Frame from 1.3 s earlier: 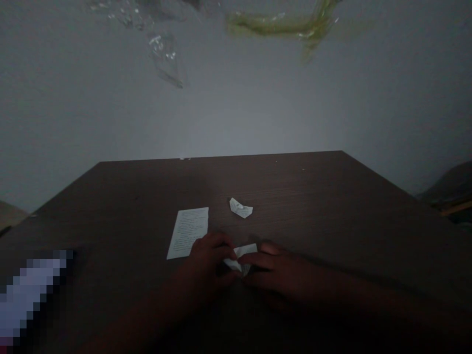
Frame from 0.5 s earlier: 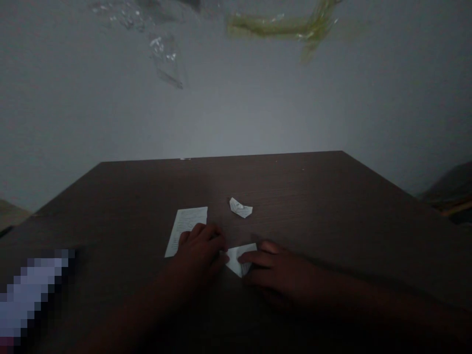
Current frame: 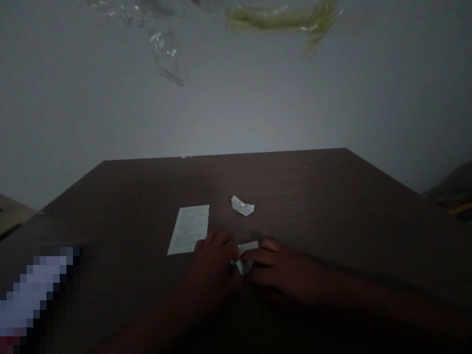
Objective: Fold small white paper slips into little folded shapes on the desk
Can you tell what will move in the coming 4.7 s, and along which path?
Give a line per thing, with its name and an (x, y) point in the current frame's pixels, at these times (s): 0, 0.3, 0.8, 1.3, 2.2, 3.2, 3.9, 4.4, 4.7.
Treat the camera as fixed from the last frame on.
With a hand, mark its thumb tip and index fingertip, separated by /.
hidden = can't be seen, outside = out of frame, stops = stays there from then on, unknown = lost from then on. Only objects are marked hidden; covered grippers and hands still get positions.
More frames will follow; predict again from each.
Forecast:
small folded white paper slip: (243, 256) (239, 256) (244, 253) (240, 257) (240, 258) (242, 258) (238, 259) (244, 254) (250, 265)
left hand: (226, 270)/(235, 264) (216, 258)/(223, 253) (231, 277)/(240, 264) (223, 264)/(230, 255) (224, 270)/(231, 262) (226, 274)/(235, 266) (213, 251)/(217, 248) (229, 270)/(240, 267) (223, 272)/(250, 274)
right hand: (259, 288)/(248, 288) (259, 288)/(251, 288) (259, 288)/(247, 289) (262, 288)/(245, 286) (264, 285)/(245, 283) (265, 283)/(249, 284) (266, 282)/(251, 286) (263, 288)/(256, 292) (269, 260)/(249, 258)

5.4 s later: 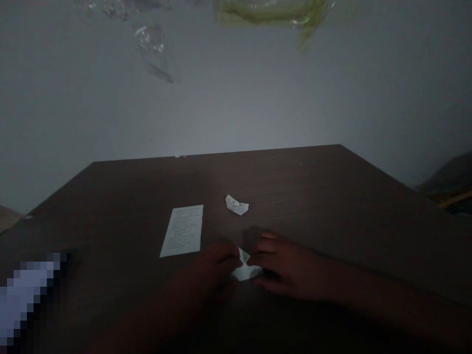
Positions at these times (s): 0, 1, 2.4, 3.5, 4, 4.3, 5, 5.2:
small folded white paper slip: (246, 268) (246, 263) (243, 260) (254, 263) (255, 264) (256, 267) (255, 265) (255, 270)
left hand: (226, 279)/(243, 272) (235, 261)/(240, 262) (224, 266)/(243, 253) (235, 278)/(251, 269) (238, 277)/(250, 265) (237, 279)/(251, 265) (239, 270)/(252, 254) (237, 271)/(254, 262)
right hand: (256, 283)/(250, 272) (254, 258)/(254, 261) (259, 263)/(255, 254) (245, 282)/(255, 251) (250, 280)/(254, 252) (257, 259)/(259, 239) (255, 265)/(258, 250) (255, 261)/(262, 249)

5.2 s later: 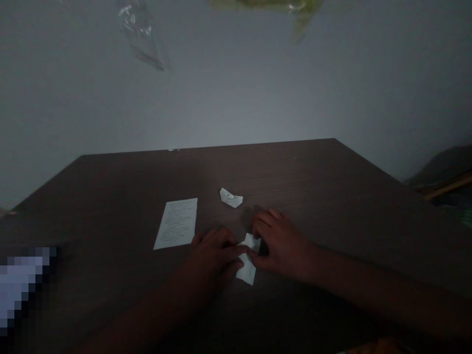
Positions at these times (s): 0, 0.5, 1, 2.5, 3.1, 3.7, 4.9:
small folded white paper slip: (248, 261) (246, 262) (246, 259) (250, 260) (242, 240) (246, 252) (237, 239)
left hand: (231, 262)/(247, 253) (228, 262)/(243, 261) (228, 265)/(243, 248) (233, 267)/(242, 242) (229, 266)/(241, 238) (229, 263)/(240, 251) (229, 248)/(229, 254)
right hand: (247, 252)/(254, 241) (242, 275)/(246, 257) (250, 248)/(256, 240) (255, 242)/(259, 239) (247, 261)/(243, 263) (252, 265)/(243, 250) (247, 260)/(234, 253)

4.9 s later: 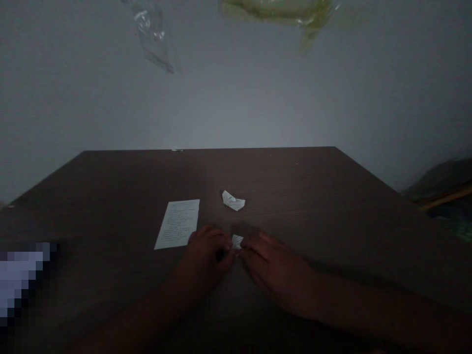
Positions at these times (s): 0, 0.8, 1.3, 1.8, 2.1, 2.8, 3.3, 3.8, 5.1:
small folded white paper slip: (237, 243) (235, 249) (235, 248) (237, 241) (238, 243) (237, 243) (239, 245) (242, 256) (244, 255)
left hand: (229, 251)/(230, 257) (216, 253)/(232, 248) (211, 261)/(232, 252) (224, 258)/(235, 253) (222, 259)/(235, 255) (227, 261)/(235, 256) (221, 249)/(234, 254) (227, 255)/(234, 265) (230, 256)/(240, 257)
right hand: (247, 264)/(235, 257) (242, 284)/(230, 259) (240, 287)/(227, 259) (242, 286)/(226, 256) (246, 277)/(233, 253) (250, 256)/(244, 234) (243, 250)/(243, 249) (244, 259)/(245, 260) (246, 255)/(250, 259)

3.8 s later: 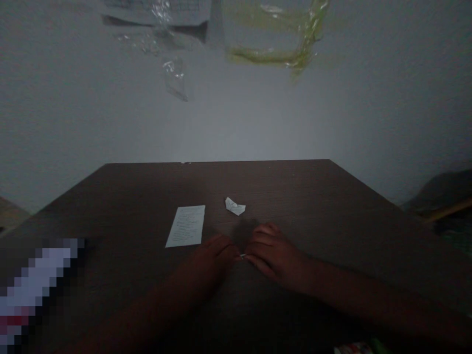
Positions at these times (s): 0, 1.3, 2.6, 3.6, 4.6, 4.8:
left hand: (229, 254)/(236, 264) (232, 254)/(241, 256) (233, 260)/(245, 246) (217, 250)/(221, 256) (231, 259)/(235, 273) (233, 260)/(237, 277)
right hand: (245, 257)/(245, 259) (247, 252)/(250, 258) (243, 266)/(242, 254) (253, 253)/(253, 255) (253, 255)/(249, 258) (255, 251)/(250, 256)

